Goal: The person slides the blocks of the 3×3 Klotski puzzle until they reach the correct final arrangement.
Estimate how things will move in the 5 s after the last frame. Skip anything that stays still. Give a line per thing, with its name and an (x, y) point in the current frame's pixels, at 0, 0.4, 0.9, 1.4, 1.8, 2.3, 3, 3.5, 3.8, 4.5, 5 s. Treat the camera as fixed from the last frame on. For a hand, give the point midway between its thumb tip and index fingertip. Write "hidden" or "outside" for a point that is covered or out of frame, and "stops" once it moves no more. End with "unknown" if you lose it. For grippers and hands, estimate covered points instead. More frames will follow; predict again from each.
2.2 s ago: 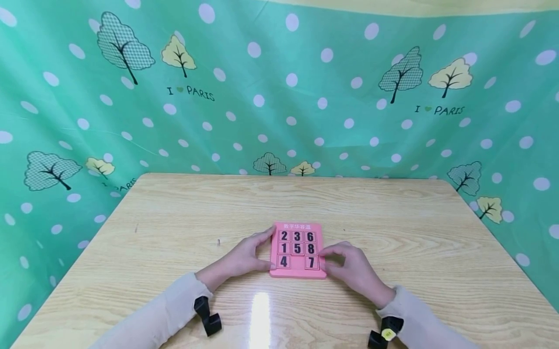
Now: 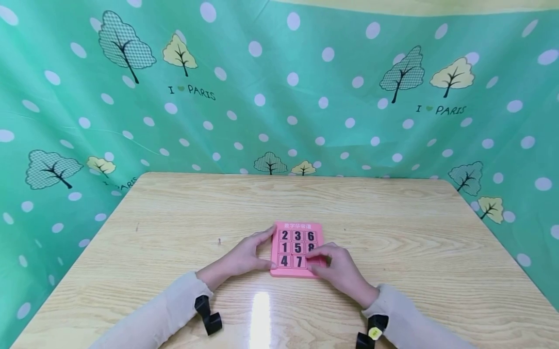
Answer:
pink tile numbered 8: (311, 247) (311, 247) (311, 247) (312, 248) (311, 250) (311, 259) stops
pink tile numbered 6: (311, 236) (311, 236) (311, 236) (311, 236) (311, 236) (311, 236) (311, 236) (311, 236) (311, 236) (311, 246) (311, 249)
right hand: (305, 266) (304, 265) (311, 256) (314, 252) (314, 254) (314, 262) (314, 252) (314, 238) (314, 237) (314, 248) (315, 250)

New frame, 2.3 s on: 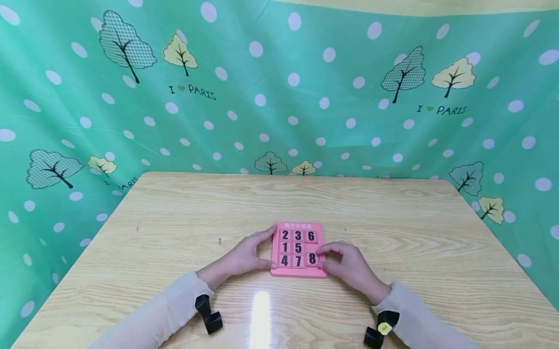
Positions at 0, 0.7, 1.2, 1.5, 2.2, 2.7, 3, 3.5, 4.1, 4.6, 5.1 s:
pink tile numbered 6: (311, 236) (311, 236) (311, 236) (311, 236) (312, 246) stops
right hand: (315, 262) (315, 252) (314, 238) (315, 237) (315, 248) (315, 250) (310, 244) (295, 236) (289, 236) stops

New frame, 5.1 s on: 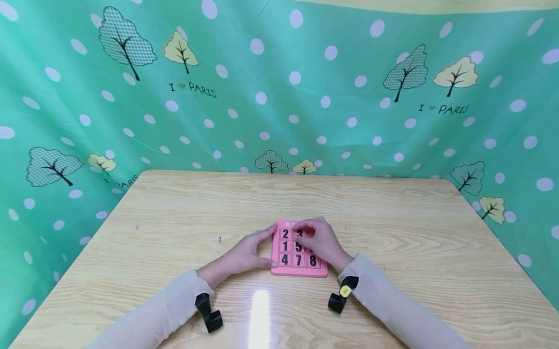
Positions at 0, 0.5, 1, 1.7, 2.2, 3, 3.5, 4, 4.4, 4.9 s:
pink tile numbered 3: (300, 235) (308, 234) stops
pink tile numbered 2: (286, 234) (286, 234) (286, 234) (286, 234) (286, 234) (285, 233) (286, 233) (292, 233) (297, 234) (298, 234)
right hand: (290, 235) (299, 236) (303, 237) (292, 234) (281, 234) (276, 233) (276, 234) (282, 234) (287, 235) (289, 235)

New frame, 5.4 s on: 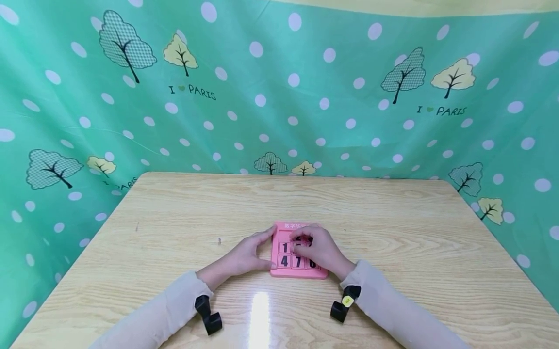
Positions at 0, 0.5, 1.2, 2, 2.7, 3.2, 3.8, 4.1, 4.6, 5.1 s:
pink tile numbered 4: (285, 261) (285, 261) (285, 261) (285, 261) (285, 261) (285, 262) (285, 261) (285, 259) (286, 250) (285, 248)
pink tile numbered 1: (285, 248) (285, 248) (285, 242) (285, 236) stops
right hand: (287, 245) (287, 249) (286, 242) (286, 237) (288, 254) (288, 264) (286, 265) (286, 261) (286, 252) (291, 253)

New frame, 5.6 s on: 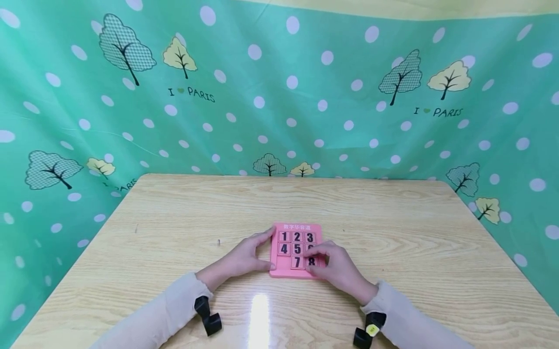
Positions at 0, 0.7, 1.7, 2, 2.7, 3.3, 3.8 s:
pink tile numbered 7: (298, 262) (295, 262) (284, 262) stops
pink tile numbered 8: (312, 262) (312, 262) (312, 262) (312, 262) (311, 262) (304, 262) (297, 263)
right hand: (302, 265) (298, 266) (286, 265) (296, 264) (316, 267) (308, 267) (302, 267)

